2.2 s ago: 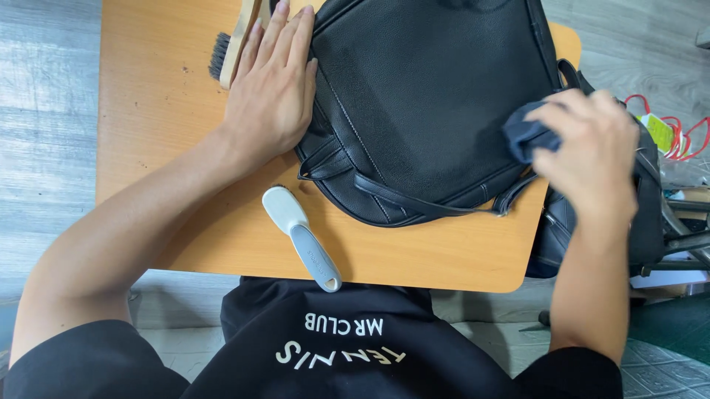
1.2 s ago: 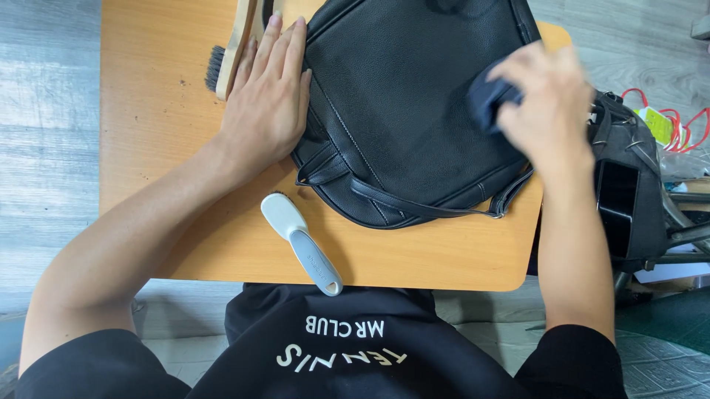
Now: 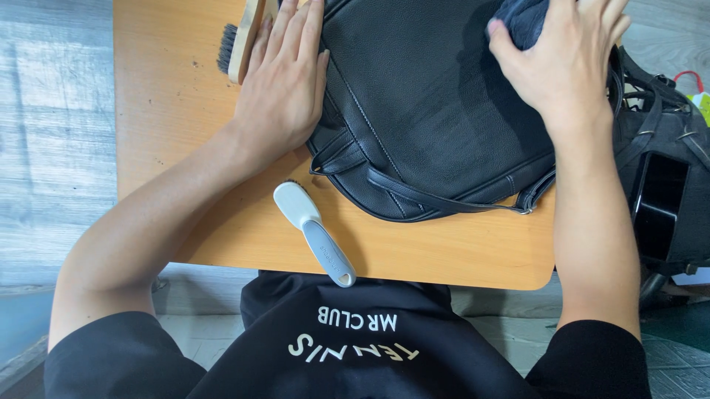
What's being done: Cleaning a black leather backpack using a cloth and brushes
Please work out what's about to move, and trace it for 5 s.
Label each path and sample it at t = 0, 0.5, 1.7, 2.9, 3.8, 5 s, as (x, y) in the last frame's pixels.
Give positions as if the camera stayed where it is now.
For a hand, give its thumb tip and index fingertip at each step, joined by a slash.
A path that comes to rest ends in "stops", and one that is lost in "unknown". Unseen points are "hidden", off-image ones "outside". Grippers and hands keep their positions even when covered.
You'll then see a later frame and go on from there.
dark blue cloth: (521, 20) (470, 55) (418, 58) outside (404, 28) outside
right hand: (496, 27)/outside (463, 58)/(471, 18) (408, 75)/(423, 38) outside (389, 33)/(401, 3) outside

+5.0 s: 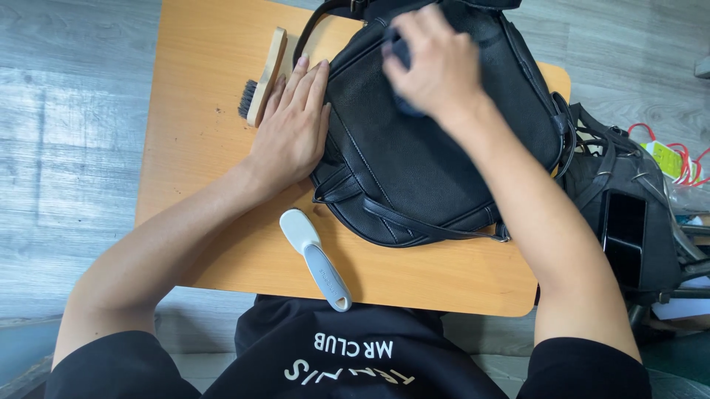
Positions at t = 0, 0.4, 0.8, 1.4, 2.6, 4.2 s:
dark blue cloth: (401, 61) (425, 55) (359, 121) (358, 110) (492, 112) (495, 109)
left hand: (328, 108)/(327, 64) (327, 106)/(325, 63) (327, 109)/(328, 64) (327, 107)/(328, 64) (349, 120)/(362, 80) (355, 98)/(355, 68)
right hand: (393, 54)/(400, 31) (414, 34)/(432, 16) (343, 123)/(343, 99) (345, 119)/(347, 91) (473, 95)/(487, 80) (480, 85)/(494, 75)

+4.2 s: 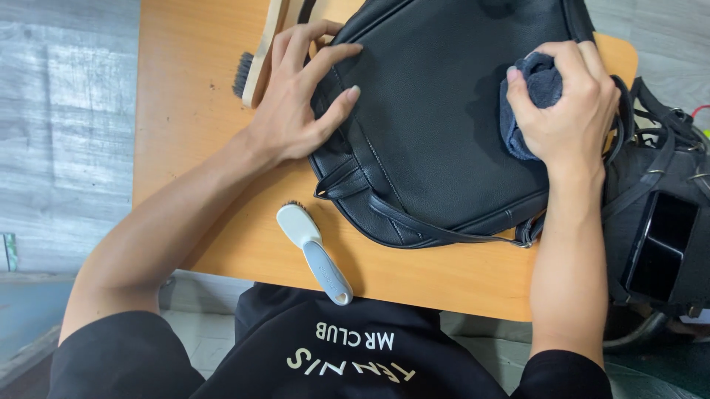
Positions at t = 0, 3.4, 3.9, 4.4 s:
dark blue cloth: (531, 102) hidden hidden (445, 61)
left hand: (357, 91)/(359, 51) (358, 109)/(346, 45) (350, 124)/(338, 27) (355, 123)/(336, 25)

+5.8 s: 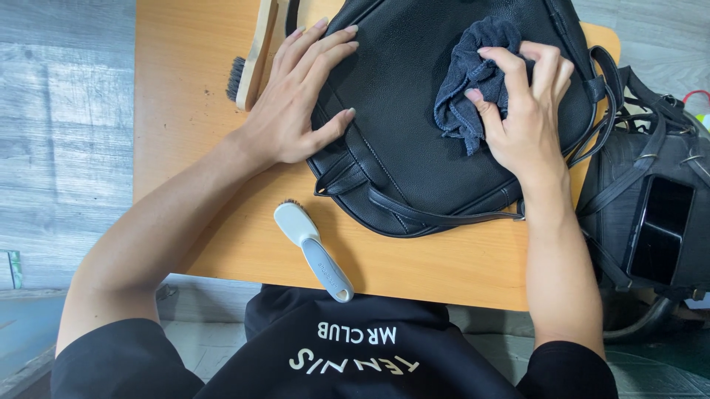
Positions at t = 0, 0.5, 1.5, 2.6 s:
dark blue cloth: (475, 81) (478, 83) (440, 134) (442, 141)
left hand: (353, 112)/(357, 49) (355, 108)/(360, 48) (352, 118)/(369, 80) (45, 136)/(48, 116)
right hand: (472, 88)/(486, 50) (476, 84)/(488, 47) (484, 127)/(450, 105) (643, 206)/(649, 203)

